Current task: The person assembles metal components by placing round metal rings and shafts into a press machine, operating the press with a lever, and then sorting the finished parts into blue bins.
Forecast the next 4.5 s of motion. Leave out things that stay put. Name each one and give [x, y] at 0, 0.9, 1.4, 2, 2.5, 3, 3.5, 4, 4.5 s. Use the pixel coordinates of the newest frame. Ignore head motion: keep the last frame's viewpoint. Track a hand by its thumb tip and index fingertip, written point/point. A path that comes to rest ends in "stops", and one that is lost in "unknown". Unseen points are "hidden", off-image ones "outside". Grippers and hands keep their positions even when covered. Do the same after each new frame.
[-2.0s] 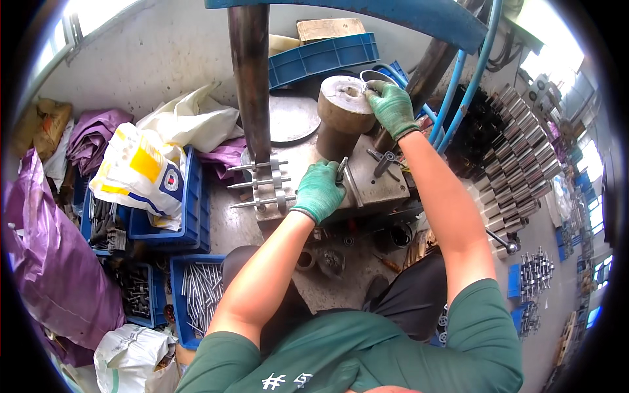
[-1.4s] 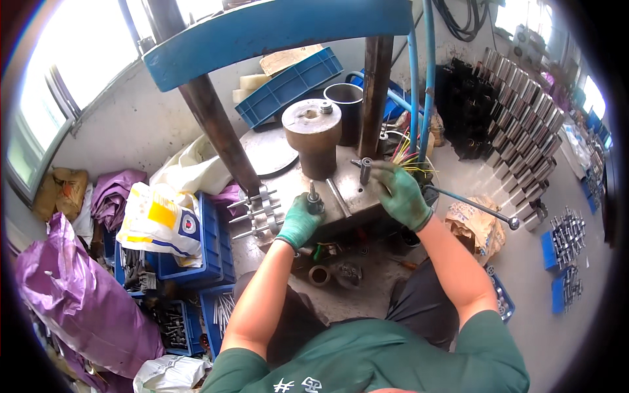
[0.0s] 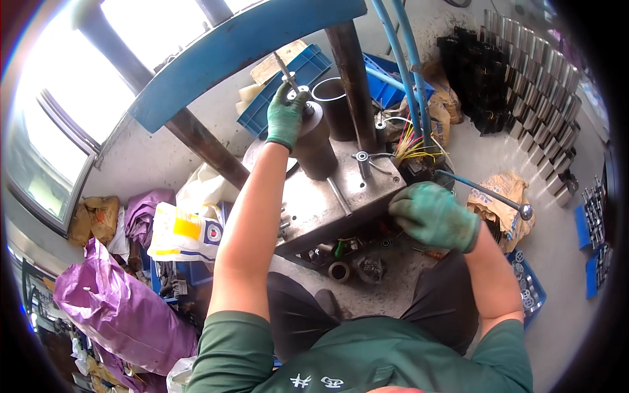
blue press lever with ball knob: [484, 190] [469, 200] [467, 198] [470, 197] [471, 199] [475, 157] [478, 170] [471, 195] [473, 197]
left hand: [308, 93]/[297, 79] [310, 91]/[303, 85] stops
right hand: [404, 221]/[397, 210] [490, 249]/[489, 242] [491, 239]/[488, 231] [495, 237]/[490, 227] [494, 247]/[489, 236] [500, 99]/[499, 87] [503, 141]/[500, 125] [497, 240]/[491, 229] [498, 241]/[491, 233]

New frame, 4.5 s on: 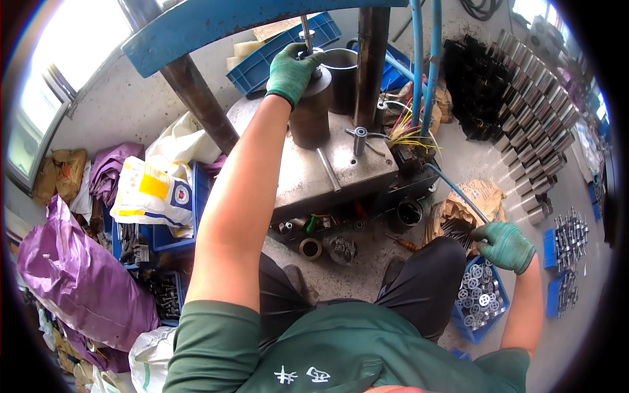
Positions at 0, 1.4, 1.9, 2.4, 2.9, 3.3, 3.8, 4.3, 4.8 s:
metal shaft with gear ring: [310, 47] [310, 49] [312, 48] [326, 66] [362, 246] [362, 234] [489, 266] [456, 373] hidden
blue press lever with ball knob: [464, 196] [463, 192] [475, 139] [480, 151] [480, 185] stops
left hand: [325, 55]/[313, 50] [323, 56]/[315, 52] [327, 55]/[319, 49] [339, 79]/[327, 53] [363, 242]/[381, 221] [328, 205]/[337, 183] [325, 212]/[336, 196] [323, 222]/[340, 209] [306, 195]/[312, 179]
right hand: [484, 242]/[478, 233] [490, 225]/[485, 214] [496, 73]/[499, 66] [508, 99]/[510, 92] [407, 231]/[409, 211] [373, 213]/[359, 224] [513, 258]/[499, 249] [451, 365]/[448, 368] [489, 341]/[491, 339]

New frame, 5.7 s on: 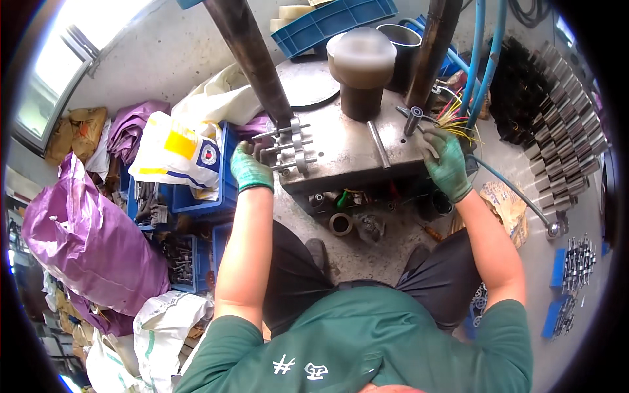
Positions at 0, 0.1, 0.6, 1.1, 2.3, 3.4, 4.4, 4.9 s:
metal shaft with gear ring: [293, 163] [293, 163] [292, 163] [294, 158] [349, 120] [351, 74] [371, 17] [374, 15]
blue press lever with ball knob: [517, 191] [517, 191] [517, 191] [517, 191] [517, 191] [517, 191] [517, 191] [504, 184]
left hand: [241, 142]/[244, 142] [233, 141]/[236, 140] [272, 167]/[273, 169] [288, 144]/[288, 144] [354, 129]/[350, 130] [353, 99]/[346, 74] [380, 26]/[366, 8] [386, 28]/[374, 12]
right hand: [427, 149]/[426, 134] [428, 135]/[429, 118] [416, 121]/[416, 111] [444, 132]/[447, 122] [384, 43]/[384, 35] [412, 184]/[409, 173] [439, 210]/[433, 188] [523, 227]/[519, 212]

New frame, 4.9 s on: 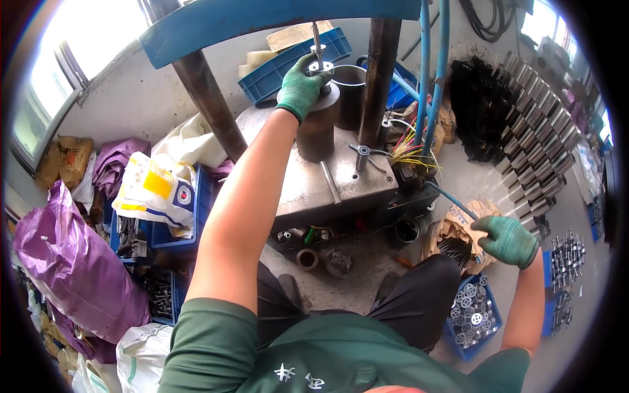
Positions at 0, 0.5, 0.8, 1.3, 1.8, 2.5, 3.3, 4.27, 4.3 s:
blue press lever with ball knob: [459, 204] [456, 215] [456, 208] [456, 212] [457, 207] [463, 197] [457, 211] [472, 187] [473, 183]
right hand: [482, 242]/[478, 227] [469, 272]/[469, 265] [475, 254]/[471, 242] [474, 264]/[468, 253] [485, 233]/[483, 219] [497, 207]/[490, 192] [478, 258]/[473, 251] [507, 171]/[507, 159] [510, 154]/[511, 142]

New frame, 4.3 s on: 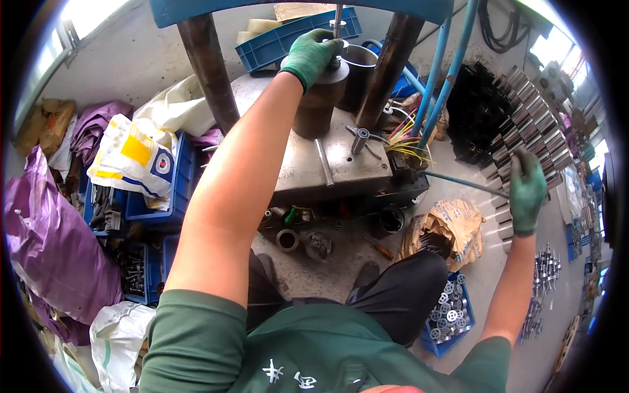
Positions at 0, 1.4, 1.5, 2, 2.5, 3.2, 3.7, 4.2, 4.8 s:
metal shaft with gear ring: [336, 35] [356, 247] [354, 249] [467, 285] outside hidden hidden hidden hidden
metal shaft with gear ring: hidden [241, 156] [241, 156] [241, 156] [241, 156] [241, 156] [241, 156] [247, 162] [311, 171]
blue press lever with ball knob: [470, 184] [470, 209] stops
left hand: [345, 42]/[340, 37] [342, 211]/[366, 193] [331, 187]/[340, 161] [271, 149]/[274, 134] [275, 152]/[277, 137] [215, 146]/[221, 149] [214, 160]/[218, 159] [245, 148]/[237, 144] [317, 169]/[316, 157]
right hand: [513, 164]/[515, 153] [368, 229]/[352, 226] [372, 228]/[356, 231] [486, 279]/[477, 268] [485, 361]/[498, 354] [447, 246]/[451, 236] [372, 201]/[369, 191] [370, 200]/[367, 193] [372, 158]/[370, 143]

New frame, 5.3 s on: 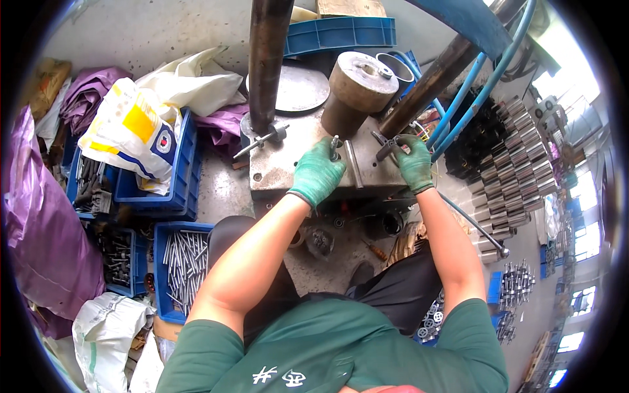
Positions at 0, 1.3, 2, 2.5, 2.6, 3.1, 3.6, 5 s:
metal shaft with gear ring: [334, 148] [327, 154] [356, 61] [371, 46] [372, 47] [374, 47] [377, 47] [382, 48]
blue press lever with ball knob: [474, 222] [474, 222] [474, 222] [474, 222] [474, 222] [474, 222] [462, 214] [455, 221]
left hand: [338, 162]/[336, 146] [332, 173]/[324, 154] [375, 87]/[371, 60] [386, 59]/[382, 39] [387, 60]/[382, 37] [393, 60]/[386, 39] [390, 63]/[386, 42] [398, 60]/[390, 48]
right hand: [394, 147]/[397, 141] [396, 99]/[403, 85] [376, 202]/[372, 191] [372, 206]/[368, 198] [371, 209]/[366, 199] [418, 217]/[416, 200] [474, 248]/[471, 232] [464, 264]/[460, 256]

